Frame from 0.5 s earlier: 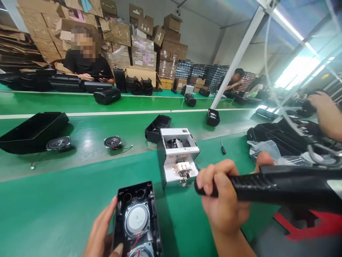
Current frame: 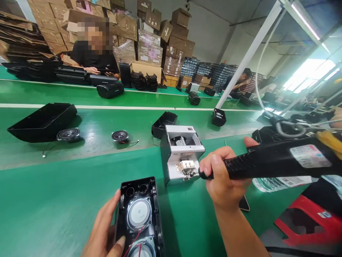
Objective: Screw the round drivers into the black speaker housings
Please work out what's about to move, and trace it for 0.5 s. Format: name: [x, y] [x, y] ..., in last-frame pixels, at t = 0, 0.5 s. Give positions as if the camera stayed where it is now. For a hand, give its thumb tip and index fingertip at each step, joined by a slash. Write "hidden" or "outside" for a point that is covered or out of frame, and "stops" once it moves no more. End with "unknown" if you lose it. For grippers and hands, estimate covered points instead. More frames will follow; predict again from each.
black electric screwdriver: [273, 160] [235, 168]
right hand: [211, 156]/[238, 140] [199, 171]/[219, 151]

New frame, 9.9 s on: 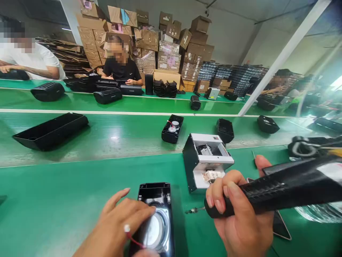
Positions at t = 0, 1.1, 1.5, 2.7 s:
black electric screwdriver: [283, 187] [206, 162] [203, 166] [293, 165]
black speaker housing: [154, 221] [156, 219] [156, 220] [168, 215]
round speaker driver: [153, 228] [156, 217] [158, 217] [166, 212]
left hand: [150, 245]/[158, 215] [148, 225]/[160, 205] [150, 226]/[161, 204] [161, 216]/[169, 204]
right hand: [228, 179]/[257, 155] [170, 174]/[181, 156] [168, 181]/[171, 174] [236, 160]/[265, 146]

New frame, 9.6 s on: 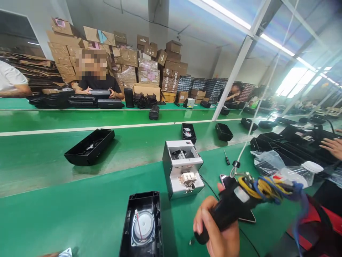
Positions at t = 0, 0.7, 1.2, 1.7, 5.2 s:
black electric screwdriver: [227, 207] [218, 176] [213, 209] [201, 201] hidden
black speaker housing: [143, 230] [143, 230] [136, 251] [138, 251] [144, 207]
right hand: [207, 204]/[221, 184] [194, 179]/[208, 160] [178, 217]/[199, 180] [162, 224]/[174, 192] unknown

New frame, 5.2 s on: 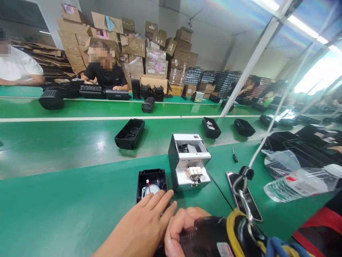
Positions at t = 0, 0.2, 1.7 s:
black electric screwdriver: hidden [285, 233] [228, 175]
black speaker housing: [152, 196] [154, 207] [152, 236]
left hand: [164, 232]/[176, 211] [170, 220]/[173, 212] [133, 225]/[131, 197]

